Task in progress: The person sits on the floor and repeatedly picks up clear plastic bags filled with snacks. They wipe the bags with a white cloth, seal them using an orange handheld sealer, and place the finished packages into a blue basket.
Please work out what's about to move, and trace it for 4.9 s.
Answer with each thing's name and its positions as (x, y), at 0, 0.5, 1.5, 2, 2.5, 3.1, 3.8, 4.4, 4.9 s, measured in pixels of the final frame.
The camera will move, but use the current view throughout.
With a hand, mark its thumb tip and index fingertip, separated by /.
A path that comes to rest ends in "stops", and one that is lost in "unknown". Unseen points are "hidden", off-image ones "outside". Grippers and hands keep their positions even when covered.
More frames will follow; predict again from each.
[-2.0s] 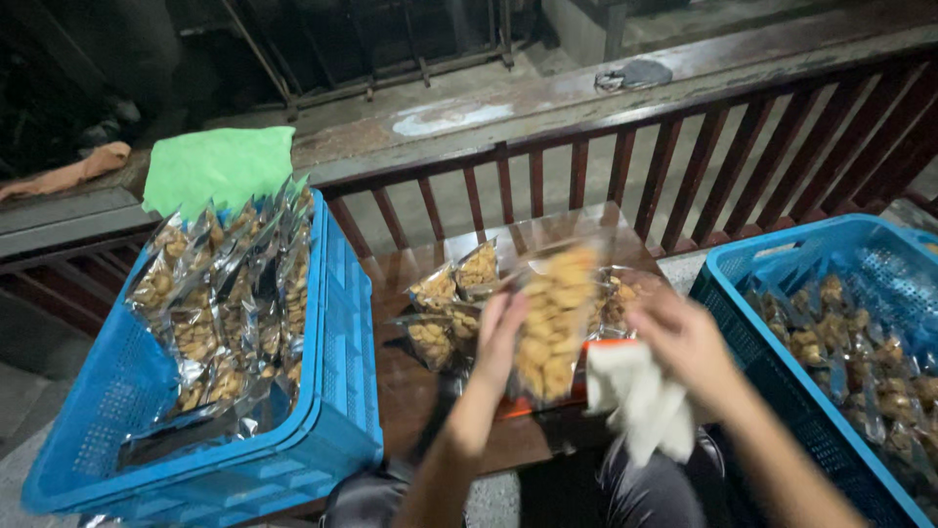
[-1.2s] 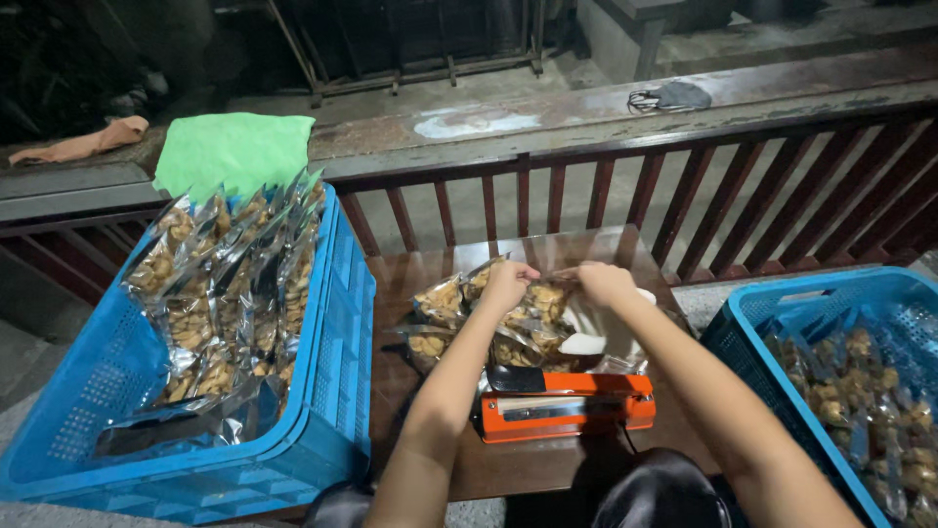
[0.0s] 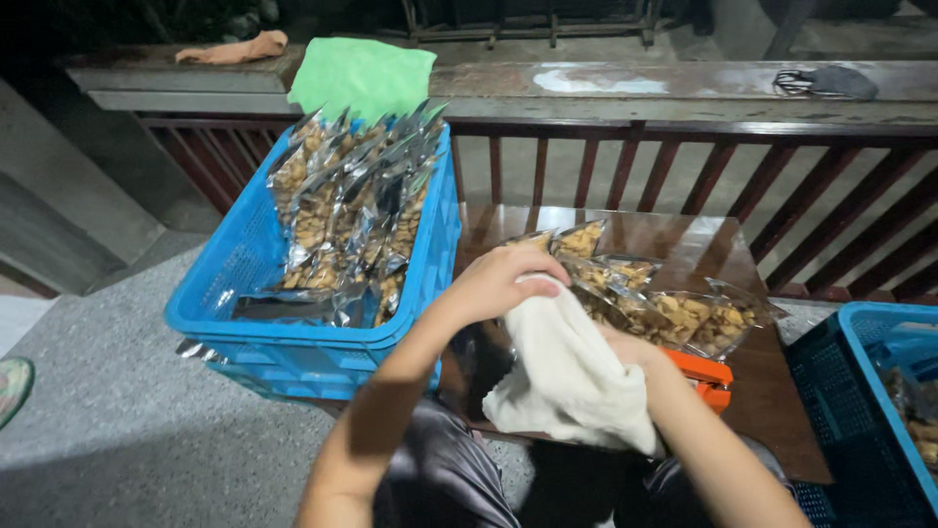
white cloth: (572, 374) (586, 345) (628, 368) outside outside outside outside outside outside
clear bag of snacks: (293, 308) (295, 308) (459, 250) (644, 514) (674, 526) (673, 497) (684, 470) (709, 482) (712, 485)
left hand: (555, 290)/(565, 280) (401, 296)/(396, 287) (444, 281)/(452, 221) (679, 458)/(678, 447) (693, 432)/(691, 431) (706, 444)/(704, 447) (699, 434)/(716, 462) (687, 440)/(679, 445) (720, 479)/(711, 485)
right hand: (564, 330)/(553, 342) (583, 331)/(570, 329) (625, 360)/(625, 312) (717, 477)/(707, 448) (799, 502)/(788, 480) (741, 479)/(763, 456) (717, 504)/(729, 472) (805, 518)/(803, 491) (756, 500)/(778, 454)

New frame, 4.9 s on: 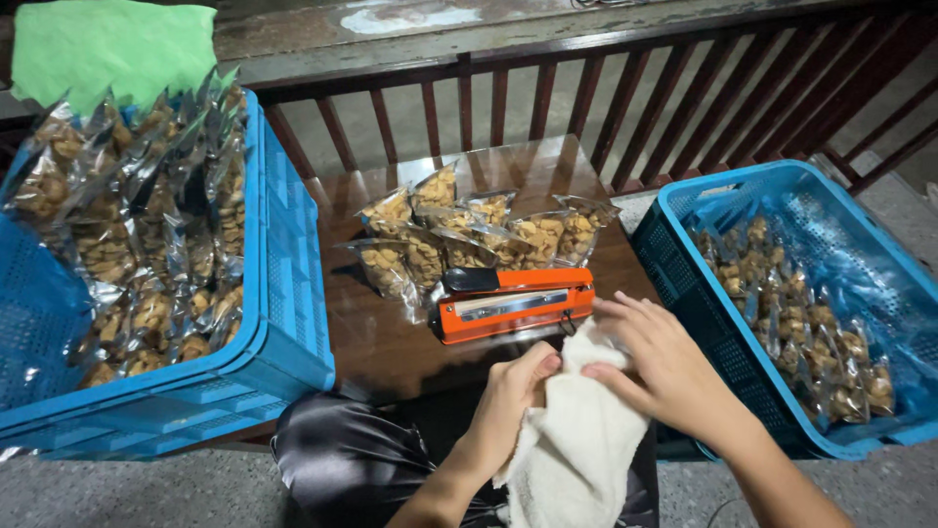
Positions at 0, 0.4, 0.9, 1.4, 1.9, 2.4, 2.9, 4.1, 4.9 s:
white cloth: (579, 437) (573, 449) (578, 434) (523, 427) (530, 371) (553, 382) (530, 370) (529, 372) (570, 404)
clear bag of snacks: (564, 376) (565, 377) (565, 379) (532, 334) (507, 289) (520, 329) (538, 299) (464, 293) (498, 327)
left hand: (563, 369)/(558, 377) (548, 372)/(556, 361) (549, 335)/(549, 343) (468, 263)/(486, 279) (484, 301)/(507, 288) (524, 370)/(566, 331) (532, 358)/(554, 330) (431, 328)/(492, 310) (427, 298)/(503, 267)
right hand: (595, 375)/(603, 331) (575, 379)/(572, 350) (634, 356)/(639, 331) (561, 436)/(550, 382) (547, 402)/(554, 345) (557, 292)/(558, 249) (507, 369)/(488, 327) (572, 363)/(568, 319) (580, 445)/(564, 426)

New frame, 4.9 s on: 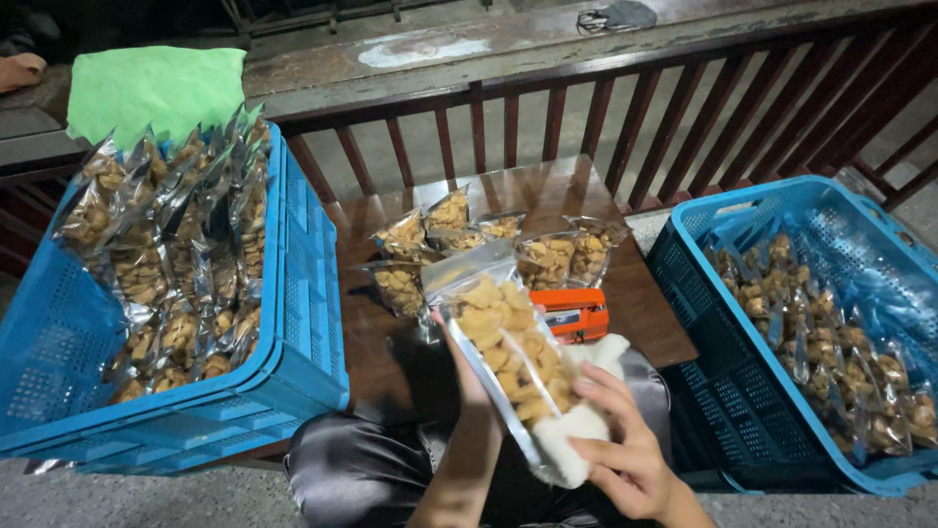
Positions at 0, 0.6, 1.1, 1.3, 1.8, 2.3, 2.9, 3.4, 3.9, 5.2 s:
white cloth: (577, 425) (531, 403) (533, 436) (534, 429) (590, 404) (603, 256) (592, 291) (571, 259) (498, 309) (468, 334)
clear bag of snacks: (506, 349) (507, 351) (518, 333) (534, 339) (682, 333) (595, 178) (551, 244) (538, 225) stops
left hand: (436, 321)/(509, 290) (533, 378)/(539, 339) (466, 322)/(506, 294) (493, 295)/(508, 281) (644, 299)/(646, 286) (569, 167)/(581, 134) (534, 213)/(538, 209) (575, 237)/(569, 227) (474, 258)/(467, 252) (67, 237)/(25, 225)
right hand: (589, 467)/(572, 448) (510, 387)/(519, 336) (513, 405)/(565, 332) (541, 411)/(572, 348) (622, 356)/(635, 317) (597, 189)/(627, 134) (568, 219)/(575, 220) (581, 213)/(574, 207) (568, 271)/(536, 248) (464, 299)/(450, 280)

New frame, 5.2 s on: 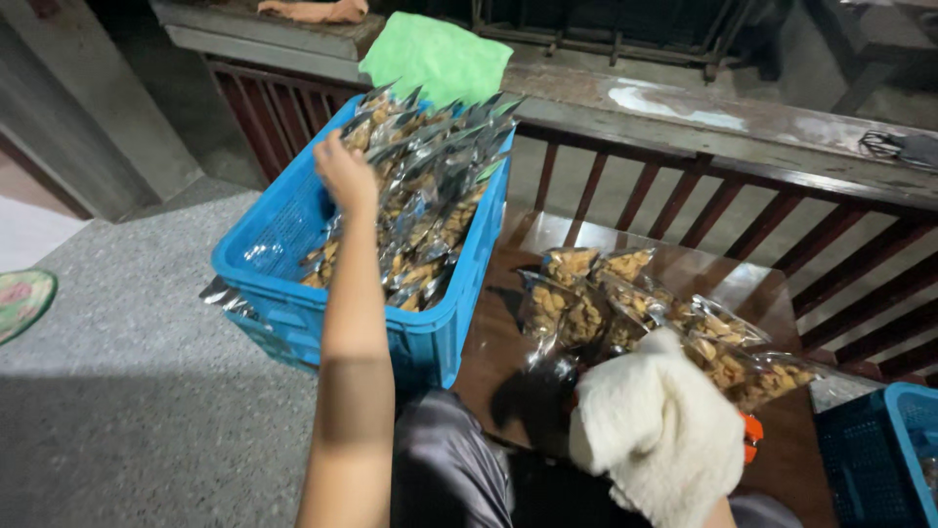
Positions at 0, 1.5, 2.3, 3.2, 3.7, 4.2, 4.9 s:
white cloth: (663, 425) outside outside outside outside outside outside
clear bag of snacks: (356, 183) outside outside outside outside outside (692, 527)
left hand: (356, 154)/(338, 133) (750, 504)/(731, 492) outside/(760, 515) (767, 519)/(781, 511) (765, 484)/(785, 482) (750, 468)/(767, 465) (716, 419)/(712, 426)
right hand: (684, 391)/(662, 358) outside outside/(807, 513) outside outside/(802, 509) (781, 513)/(786, 453) outside/(835, 511)

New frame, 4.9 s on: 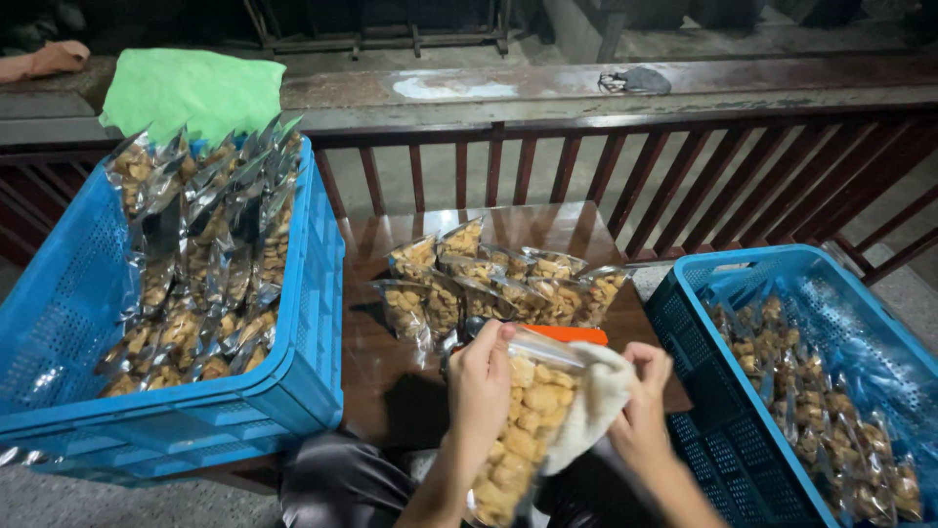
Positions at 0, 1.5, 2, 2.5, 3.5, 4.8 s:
white cloth: (591, 400) (550, 362) (536, 370) (593, 409) (509, 413) (440, 404)
clear bag of snacks: (520, 425) (517, 304) (481, 301) (543, 316) (490, 328) (416, 306)
left hand: (506, 331)/(508, 338) (516, 346)/(521, 314) (469, 322)/(483, 317) (492, 311)/(483, 291) (441, 319)/(472, 284) (403, 289)/(378, 283)
right hand: (600, 389)/(610, 361) (531, 382)/(574, 329) (523, 400)/(559, 332) (585, 422)/(601, 382) (510, 416)/(541, 359) (418, 338)/(446, 300)

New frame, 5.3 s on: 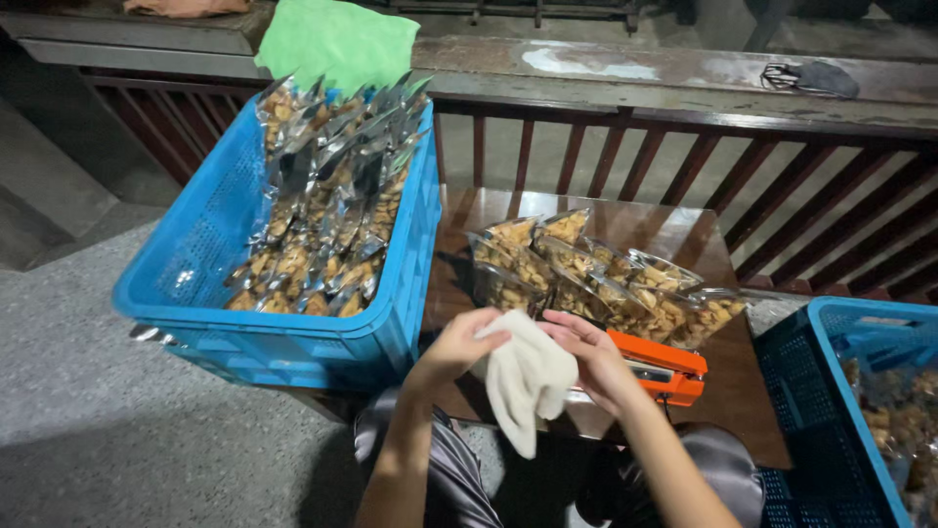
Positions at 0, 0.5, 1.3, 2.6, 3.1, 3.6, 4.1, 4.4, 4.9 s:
white cloth: (525, 374) (568, 383) (595, 380) outside (681, 512) (685, 508) (693, 495) (786, 479) (733, 481)
clear bag of snacks: hidden hidden (282, 195) (631, 524) outside outside outside (644, 524) outside
left hand: (509, 339)/(513, 333) (490, 247)/(482, 232) (246, 164)/(245, 161) (674, 451)/(663, 442) (693, 496)/(694, 443) (652, 454)/(673, 451) (665, 452)/(688, 441) (641, 412)/(639, 425) (696, 444)/(684, 447)
right hand: (563, 340)/(546, 321) (592, 357)/(571, 331) (627, 363)/(621, 341) outside/(736, 477) (724, 511)/(698, 470) (722, 520)/(733, 471) (723, 508)/(737, 471) (857, 465)/(829, 435) (833, 461)/(761, 430)

